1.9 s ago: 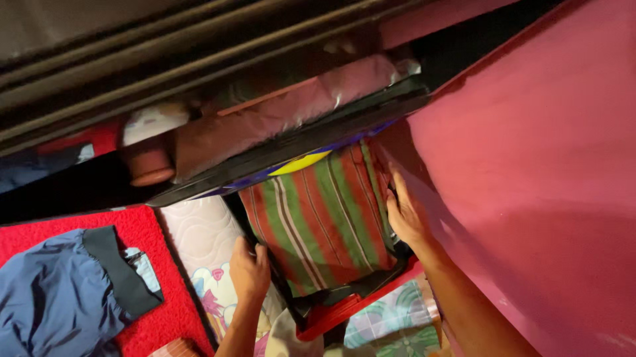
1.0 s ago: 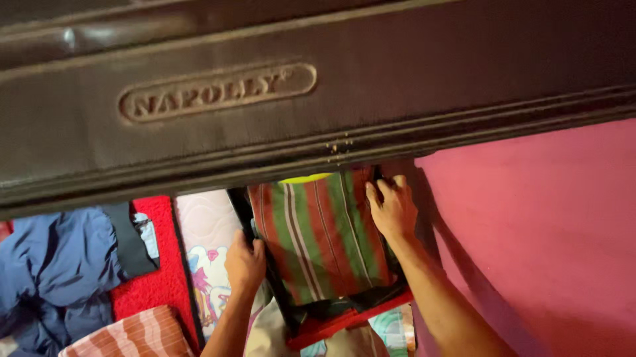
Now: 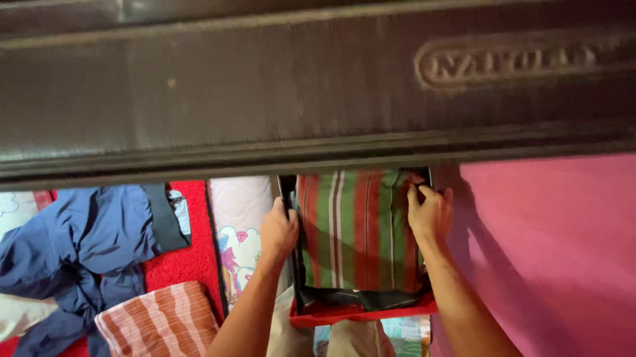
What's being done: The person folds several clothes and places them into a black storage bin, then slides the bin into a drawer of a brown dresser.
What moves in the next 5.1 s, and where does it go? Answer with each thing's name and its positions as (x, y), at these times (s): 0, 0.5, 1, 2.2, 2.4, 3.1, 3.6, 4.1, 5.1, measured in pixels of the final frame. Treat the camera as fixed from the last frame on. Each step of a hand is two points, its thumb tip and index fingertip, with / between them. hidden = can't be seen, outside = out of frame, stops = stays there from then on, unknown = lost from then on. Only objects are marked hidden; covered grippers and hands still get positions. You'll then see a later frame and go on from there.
black drawer with red front: (358, 238) (346, 237) (345, 248) (355, 248) (355, 245) (362, 222) (360, 220) (367, 211) (363, 198)
left hand: (290, 209)/(284, 208) (279, 197)/(276, 198) (296, 191)/(286, 193) (299, 245)/(285, 232) (294, 247)/(287, 246) (322, 252)/(290, 221) (325, 268)/(311, 226) (327, 257)/(305, 232) (327, 221)/(308, 186)
right hand: (410, 188)/(418, 187) (399, 181)/(411, 175) (390, 200)/(413, 183) (416, 230)/(438, 217) (425, 217)/(432, 208) (361, 217)/(382, 185) (372, 214)/(386, 186) (415, 242)/(441, 234) (370, 197)/(384, 166)

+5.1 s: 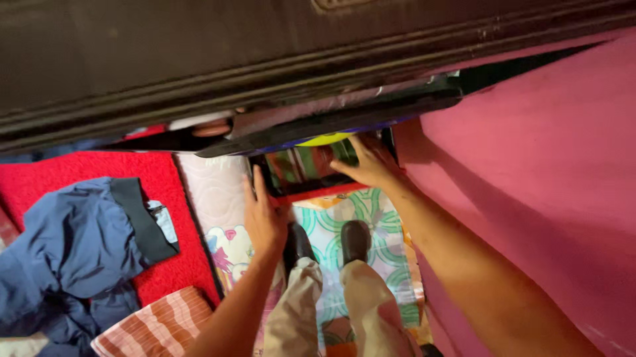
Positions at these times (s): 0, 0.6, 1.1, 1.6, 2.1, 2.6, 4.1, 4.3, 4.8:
black drawer with red front: (326, 169) (330, 154) (312, 144) hidden hidden hidden (211, 263) stops
black drawer with blue front: (326, 138) (326, 138) (326, 138) (315, 152) (333, 178) (339, 193) outside outside outside
left hand: (288, 200)/(253, 163) (287, 188)/(236, 173) (262, 151)/(243, 140) (246, 180)/(206, 146) (256, 231)/(227, 218) (262, 244)/(237, 234) outside outside outside
right hand: (336, 166)/(347, 128) (369, 162)/(382, 156) (357, 127)/(360, 119) (388, 136)/(422, 97) (417, 177)/(439, 159) (414, 193)/(438, 162) outside outside outside

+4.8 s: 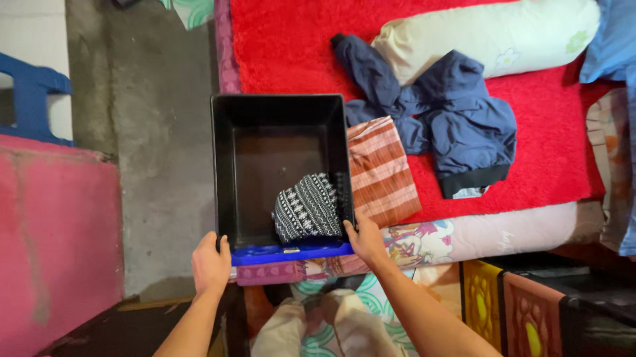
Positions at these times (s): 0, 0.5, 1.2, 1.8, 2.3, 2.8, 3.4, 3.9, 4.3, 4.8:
black drawer with blue front: (283, 177) (256, 166) stops
orange and pink striped cloth: (381, 174) (360, 154) (346, 160) (410, 184) (518, 282) (500, 331) outside outside outside (381, 315)
left hand: (225, 235)/(216, 244) (211, 211)/(197, 196) (288, 185)/(283, 163) (368, 218)/(363, 182) (464, 264)/(466, 258) (509, 231)/(495, 229) (560, 244)/(540, 240) (525, 315)/(542, 250) (444, 323)/(435, 266) (342, 310)/(340, 290)
right hand: (346, 223)/(349, 214) (360, 202)/(373, 181) (362, 194)/(368, 194) (415, 213)/(419, 211) (506, 292)/(532, 262) (457, 299)/(518, 241) (573, 329)/outside (588, 306)/(568, 290) (575, 293)/(557, 285) (434, 267)/(421, 258)

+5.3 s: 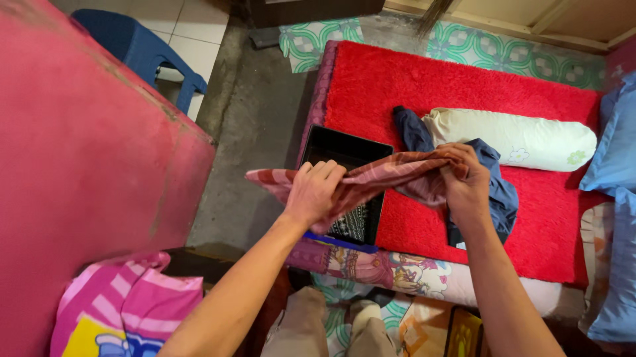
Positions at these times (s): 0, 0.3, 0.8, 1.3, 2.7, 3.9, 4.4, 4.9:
orange and pink striped cloth: (373, 180) (385, 160) (361, 222) (360, 151) (337, 146) (336, 184) stops
navy blue jacket: (475, 183) (475, 183) (475, 183) (475, 183) (475, 183) (480, 144) (540, 198) (365, 177)
left hand: (342, 188)/(339, 176) (343, 224)/(345, 189) (351, 230)/(363, 221) (321, 138)/(328, 129) (324, 192)/(323, 176) (472, 208)/(483, 181) (520, 199)/(526, 178) (276, 122)/(294, 123)
right hand: (440, 166)/(436, 156) (404, 221)/(388, 209) (373, 256)/(381, 232) (401, 153)/(390, 137) (364, 182)/(362, 175) (492, 192)/(492, 185) (515, 246)/(563, 197) (417, 214)/(411, 199)

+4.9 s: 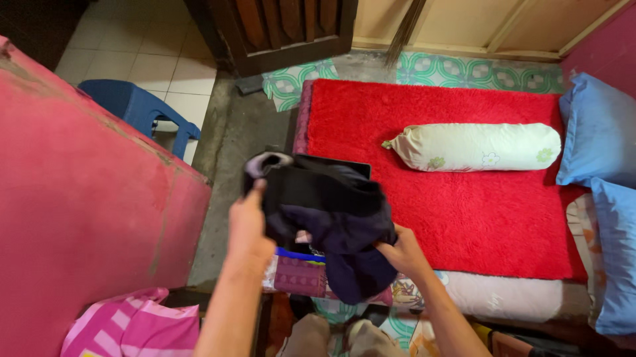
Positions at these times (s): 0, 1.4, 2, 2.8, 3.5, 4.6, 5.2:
navy blue jacket: (328, 216) (428, 263) (466, 270) (427, 259) (404, 229) (343, 224) (328, 169)
left hand: (261, 183)/(273, 183) (401, 203)/(407, 212) (403, 267)/(393, 221) (455, 300)/(434, 235) (384, 215)/(381, 204) (348, 248)/(345, 248) (299, 241)/(300, 218)
right hand: (376, 244)/(370, 233) (423, 309)/(429, 252) (450, 235)/(437, 227) (463, 241)/(454, 235) (407, 269)/(404, 226) (373, 271)/(376, 261) (350, 199)/(352, 189)

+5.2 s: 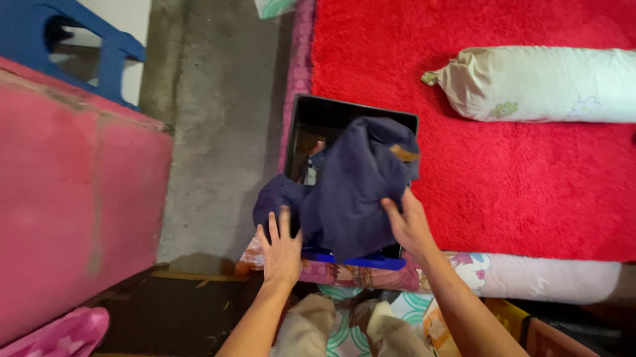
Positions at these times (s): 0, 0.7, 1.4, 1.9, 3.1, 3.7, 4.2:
black drawer with blue front: (348, 180) (348, 180) (348, 180) (348, 180) (439, 317) outside outside
navy blue jacket: (350, 188) (346, 184) (319, 187) (328, 179) (378, 276) stops
left hand: (305, 255)/(304, 220) (337, 202)/(336, 196) (267, 185)/(262, 166) (305, 197)/(302, 178) (428, 337)/(430, 323) outside outside
right hand: (383, 198)/(386, 178) (369, 191)/(368, 175) (321, 218)/(339, 185) (346, 213)/(354, 186) outside outside outside

